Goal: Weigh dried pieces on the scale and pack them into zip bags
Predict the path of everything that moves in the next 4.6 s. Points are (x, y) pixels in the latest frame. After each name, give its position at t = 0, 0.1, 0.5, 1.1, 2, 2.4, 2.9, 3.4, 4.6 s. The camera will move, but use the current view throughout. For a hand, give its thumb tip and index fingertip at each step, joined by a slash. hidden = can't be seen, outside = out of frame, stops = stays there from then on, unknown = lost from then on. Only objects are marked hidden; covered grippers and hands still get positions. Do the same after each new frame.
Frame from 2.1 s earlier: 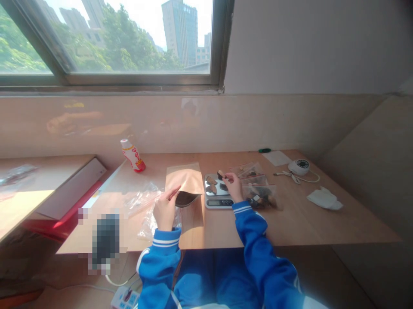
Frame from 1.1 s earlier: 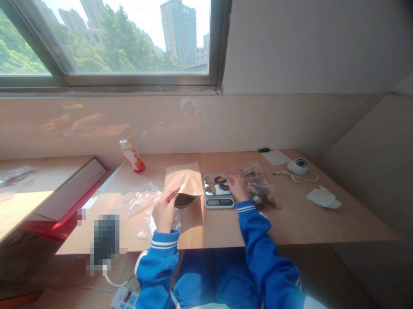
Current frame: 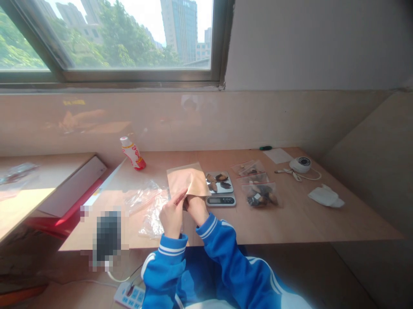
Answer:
brown kraft paper pouch: (187, 182) (187, 182) (186, 182) (186, 182) (186, 180) (184, 172) stops
clear zip bag: (154, 216) (154, 216) (154, 216) (154, 216) (154, 216) (154, 216) (163, 214) (183, 215) (193, 202)
tan dried wedge: hidden hidden (211, 200) (220, 187) (220, 187) (220, 187) (220, 187) (220, 187) hidden
left hand: (183, 198)/(185, 190) (182, 197)/(184, 190) (180, 196)/(182, 189) (180, 196)/(182, 189) (180, 196)/(183, 189) (180, 189)/(183, 184) (176, 219)/(180, 216) (200, 215)/(202, 209) (191, 197)/(191, 192)

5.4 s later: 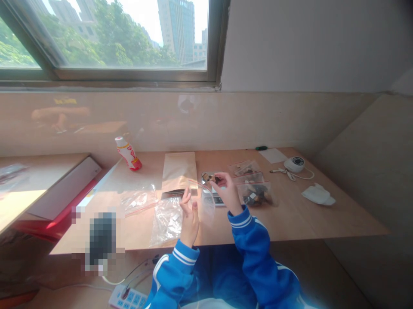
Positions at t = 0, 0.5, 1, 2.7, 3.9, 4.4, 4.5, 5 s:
clear zip bag: (199, 207) (196, 209) (193, 210) hidden (193, 211) stops
dark dried piece with tan edge: (218, 177) (218, 177) (218, 177) (218, 177) (208, 172) hidden hidden hidden
left hand: (195, 203)/(192, 197) (191, 204)/(188, 199) (187, 209)/(186, 201) unknown
right hand: (212, 182)/(215, 176) (213, 179)/(209, 180) (210, 185)/(209, 179) (196, 197)/(196, 201) (213, 179)/(210, 169) (218, 183)/(216, 176) (219, 185)/(217, 179) (214, 181)/(211, 179)

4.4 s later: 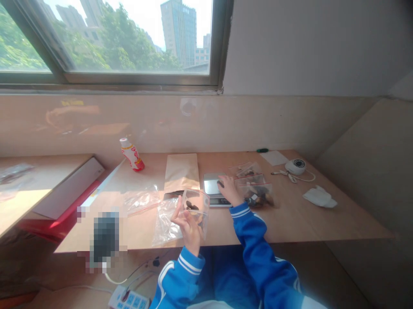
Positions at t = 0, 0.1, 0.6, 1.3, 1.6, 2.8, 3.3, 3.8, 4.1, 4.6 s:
clear zip bag: (196, 213) (196, 213) (196, 213) (196, 214) (201, 213) (211, 214) (212, 211) stops
right hand: (220, 184)/(218, 177) (221, 186)/(219, 181) (216, 182)/(213, 180) (205, 213)/(209, 196) (208, 210)/(208, 198) (230, 200)/(225, 200) (232, 200)/(230, 199) (236, 200)/(234, 199) (237, 199)/(234, 199) (230, 205)/(226, 200)

